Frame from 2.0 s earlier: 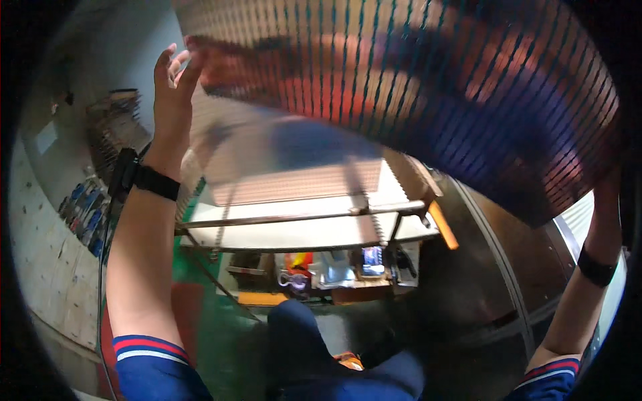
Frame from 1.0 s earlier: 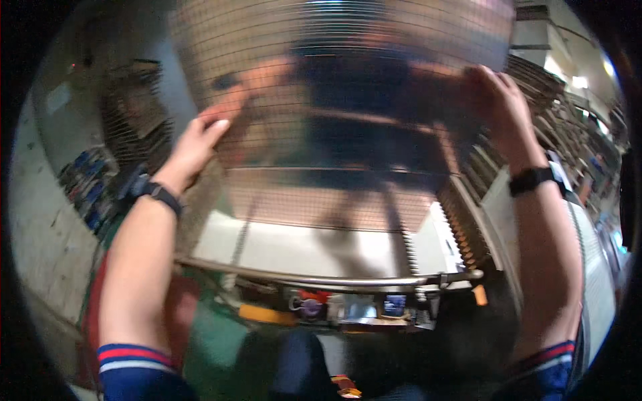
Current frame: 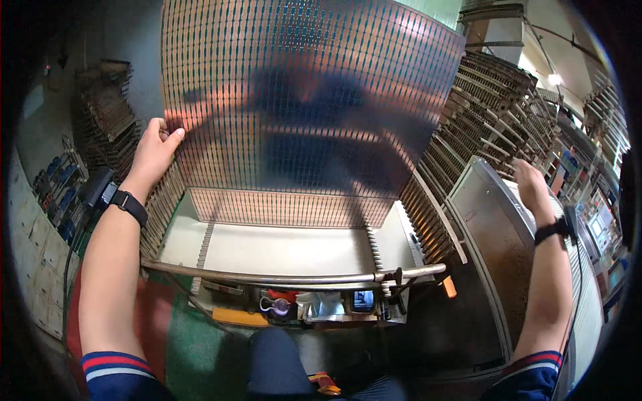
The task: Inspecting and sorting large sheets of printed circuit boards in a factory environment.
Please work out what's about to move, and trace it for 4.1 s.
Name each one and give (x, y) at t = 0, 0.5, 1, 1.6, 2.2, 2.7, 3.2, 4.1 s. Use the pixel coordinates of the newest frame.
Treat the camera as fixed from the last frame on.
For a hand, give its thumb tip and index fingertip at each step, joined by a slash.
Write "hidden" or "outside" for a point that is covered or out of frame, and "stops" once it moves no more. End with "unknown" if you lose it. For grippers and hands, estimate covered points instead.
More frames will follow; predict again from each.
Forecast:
copper circuit board panel: (301, 100) (314, 99) (300, 107) (301, 137) stops
left hand: (179, 130)/(168, 127) (176, 128)/(163, 114) (180, 134)/(163, 111) (169, 137)/(155, 118) (302, 212)/(303, 193) (291, 214)/(285, 200) (290, 217)/(283, 202) (285, 226)/(280, 210)
right hand: (520, 167)/(518, 164) (511, 228)/(508, 216) (377, 274)/(386, 267) (397, 291)/(385, 267) (432, 266)/(436, 248) (581, 254)/(582, 252) (571, 259)/(568, 253) (562, 257)/(564, 262)

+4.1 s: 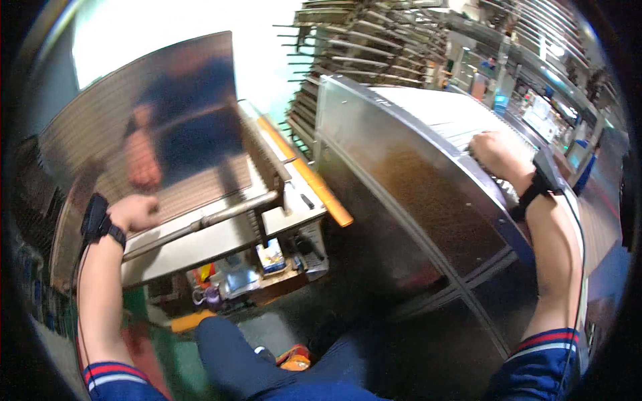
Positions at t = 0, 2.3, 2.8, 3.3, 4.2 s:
copper circuit board panel: hidden hidden hidden (103, 89) (122, 92)
left hand: (158, 222)/(154, 210) (165, 213)/(162, 203) (119, 117)/(116, 96) (33, 145)/(37, 132) (55, 168)/(57, 167)

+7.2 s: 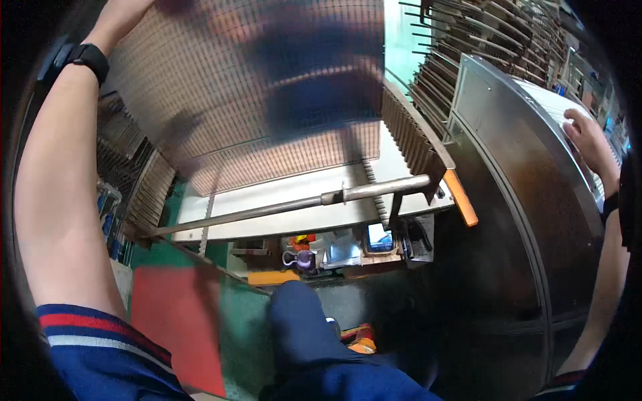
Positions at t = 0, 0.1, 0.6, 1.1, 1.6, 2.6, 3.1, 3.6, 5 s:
copper circuit board panel: (251, 70) (249, 67) (266, 62) (257, 66) (249, 68) (267, 89) (263, 87) (259, 84) (265, 91)
left hand: outside (126, 12)/outside (143, 116)/(130, 111) (150, 131)/(142, 122) (153, 126)/(151, 119) (130, 98)/(117, 80) unknown
right hand: (570, 124)/(571, 116) (567, 118)/(568, 109) (466, 38)/(471, 28) (378, 58)/(390, 52) (377, 55)/(381, 41) (330, 192)/(352, 188) (340, 210)/(329, 184) (342, 213)/(333, 190) (345, 207)/(360, 185)

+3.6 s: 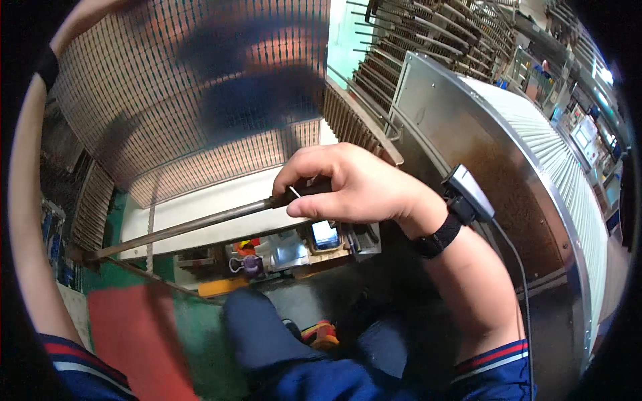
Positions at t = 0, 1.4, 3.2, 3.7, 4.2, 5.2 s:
copper circuit board panel: hidden hidden hidden hidden (202, 23) (180, 50)
left hand: outside (226, 157)/(230, 136) (219, 180)/(217, 163) (211, 127)/(210, 108) (37, 110)/(45, 97) (77, 129)/(80, 127)
right hand: (295, 216)/(283, 194) (298, 210)/(310, 187) unknown

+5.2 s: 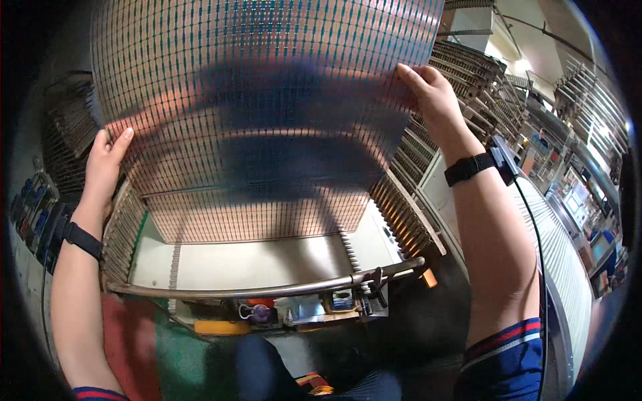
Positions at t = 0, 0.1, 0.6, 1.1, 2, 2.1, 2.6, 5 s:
copper circuit board panel: (263, 95) (267, 96) (263, 146) (286, 165) stops
left hand: (127, 129)/(127, 127) (130, 129)/(128, 124) (120, 131)/(107, 125) (302, 212)/(311, 184) (299, 228)/(295, 214) (299, 228)/(296, 213) (287, 226)/(282, 212) (280, 199)/(281, 184)
right hand: (402, 66)/(400, 73) (403, 74)/(402, 80) (456, 177)/(447, 179) (369, 315)/(368, 306) (351, 301)/(352, 297) (359, 309)/(359, 304) (522, 305)/(518, 293) unknown

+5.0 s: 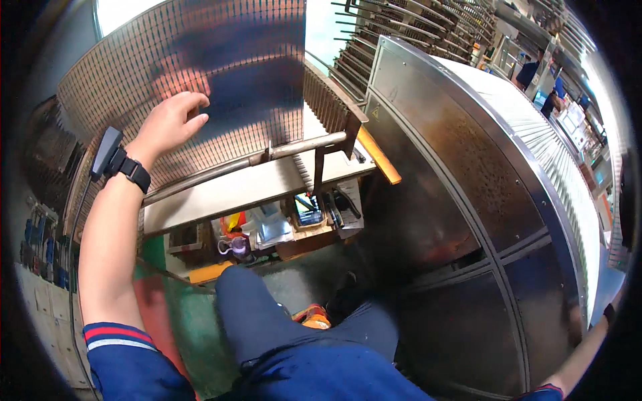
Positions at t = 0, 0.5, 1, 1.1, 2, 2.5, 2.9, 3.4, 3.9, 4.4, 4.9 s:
copper circuit board panel: hidden hidden (216, 41) (217, 40) (173, 61) (175, 49) (190, 84) (197, 88) stops
left hand: (201, 118)/(201, 104) (118, 11)/outside (51, 117)/(46, 91) (66, 101)/(59, 81) (78, 113)/(82, 114) (70, 116)/(75, 117) (74, 116)/(75, 123) (97, 104)/(94, 99) (232, 125)/(232, 113) (235, 141)/(232, 132) (234, 145)/(231, 133)

